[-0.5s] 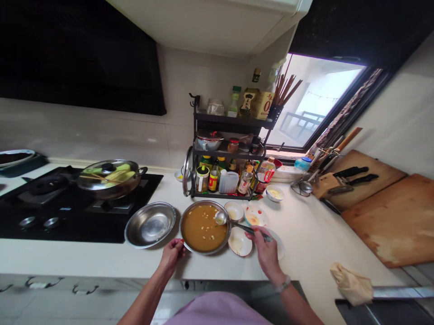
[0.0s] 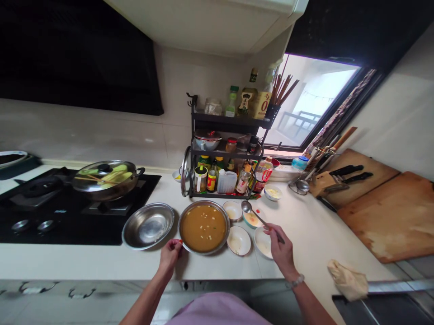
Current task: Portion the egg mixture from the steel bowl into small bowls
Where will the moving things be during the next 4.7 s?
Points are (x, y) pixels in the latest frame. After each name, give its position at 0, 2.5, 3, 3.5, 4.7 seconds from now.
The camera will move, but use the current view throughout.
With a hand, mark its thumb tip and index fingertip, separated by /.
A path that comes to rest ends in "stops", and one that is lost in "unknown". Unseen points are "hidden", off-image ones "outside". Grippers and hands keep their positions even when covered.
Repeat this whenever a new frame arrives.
small steel ladle: (258, 218) (283, 219) (279, 219) (254, 215) (215, 226)
left hand: (183, 239)/(179, 244) (254, 213)/(249, 211) (236, 223)/(236, 223) unknown
right hand: (272, 231)/(267, 226) (299, 220)/(294, 222) (296, 218)/(292, 220) (273, 215)/(270, 217) (223, 234)/(217, 230)

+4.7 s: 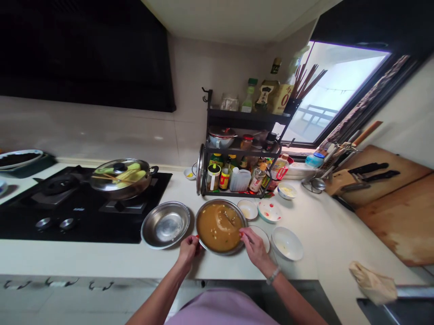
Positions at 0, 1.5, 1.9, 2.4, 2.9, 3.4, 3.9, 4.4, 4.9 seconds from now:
small steel ladle: (235, 227) (250, 221) (241, 221) (238, 224) (249, 224) (259, 212) (268, 214) (250, 225) (249, 226)
right hand: (243, 235)/(237, 231) (262, 223)/(258, 221) (243, 221)/(239, 220) (253, 220)/(249, 220) (265, 221)/(262, 222) (281, 212)/(279, 213) (280, 219)/(276, 216) (263, 234)/(257, 230) (266, 223)/(263, 224)

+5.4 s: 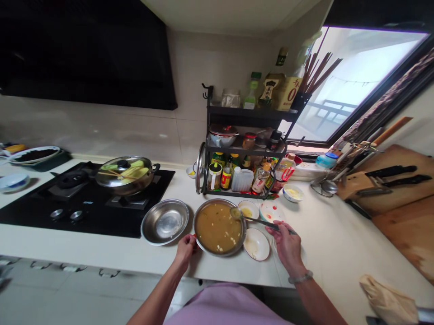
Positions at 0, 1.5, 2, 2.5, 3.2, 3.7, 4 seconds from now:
small steel ladle: (256, 220) (247, 227) (250, 227) (258, 220) (262, 218) (247, 231) (250, 229)
right hand: (278, 222)/(277, 223) (265, 227)/(262, 228) (270, 227)/(267, 227) (282, 225)/(281, 225) (272, 233)/(269, 227) (263, 231)/(259, 231) (270, 229)/(268, 230)

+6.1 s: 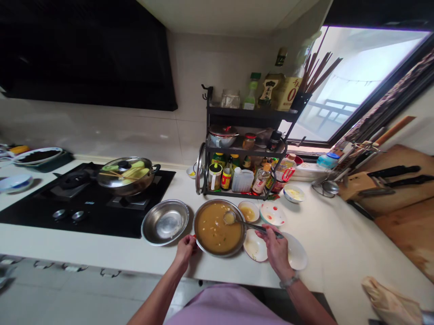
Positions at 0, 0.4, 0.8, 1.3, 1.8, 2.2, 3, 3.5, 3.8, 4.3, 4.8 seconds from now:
small steel ladle: (249, 225) (251, 226) (260, 218) (265, 220) (244, 231) (240, 232) (246, 234) (233, 238) (231, 238) (235, 228) (248, 230)
right hand: (267, 226)/(264, 226) (270, 226)/(267, 226) (282, 224)/(282, 224) (272, 233)/(268, 227) (258, 240)/(252, 236) (253, 239)/(248, 236) (262, 230)/(259, 232) (246, 260)/(233, 258) (236, 265)/(236, 267) (247, 248)/(237, 241) (268, 229)/(263, 229)

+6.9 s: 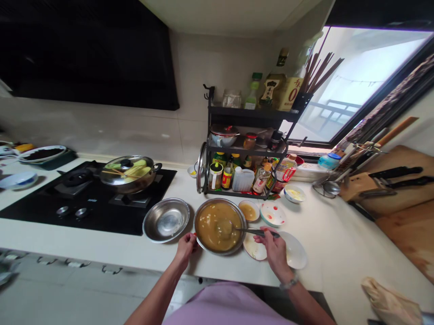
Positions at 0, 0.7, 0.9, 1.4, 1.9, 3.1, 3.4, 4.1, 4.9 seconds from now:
small steel ladle: (245, 230) (258, 220) (268, 217) (269, 214) (239, 235) (269, 217) (268, 215) (243, 231) (259, 221)
right hand: (265, 228)/(261, 228) (283, 222)/(283, 222) (290, 220)/(289, 221) (278, 229)/(275, 222) (254, 240)/(248, 237) (289, 220)/(286, 220) (280, 226)/(276, 220) (258, 234)/(254, 231) (284, 226)/(284, 226)

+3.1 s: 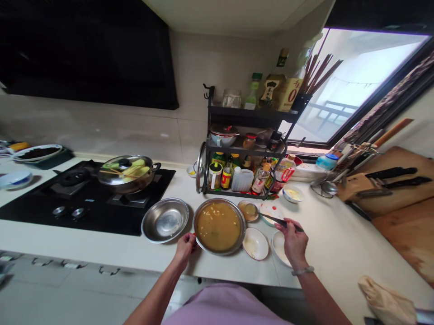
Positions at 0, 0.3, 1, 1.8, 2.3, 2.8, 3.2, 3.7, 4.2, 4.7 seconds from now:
small steel ladle: (269, 217) (267, 215) (242, 231) (258, 221) (270, 217) (248, 225) (242, 232) (252, 226) (270, 218) (254, 219)
right hand: (288, 220)/(285, 220) (279, 226)/(276, 220) (257, 234)/(253, 231) (283, 226)/(284, 226) (282, 226)/(279, 221) (263, 237)/(257, 231) (260, 234)/(257, 232) (277, 229)/(276, 229) (286, 224)/(285, 223) (268, 236)/(265, 228)

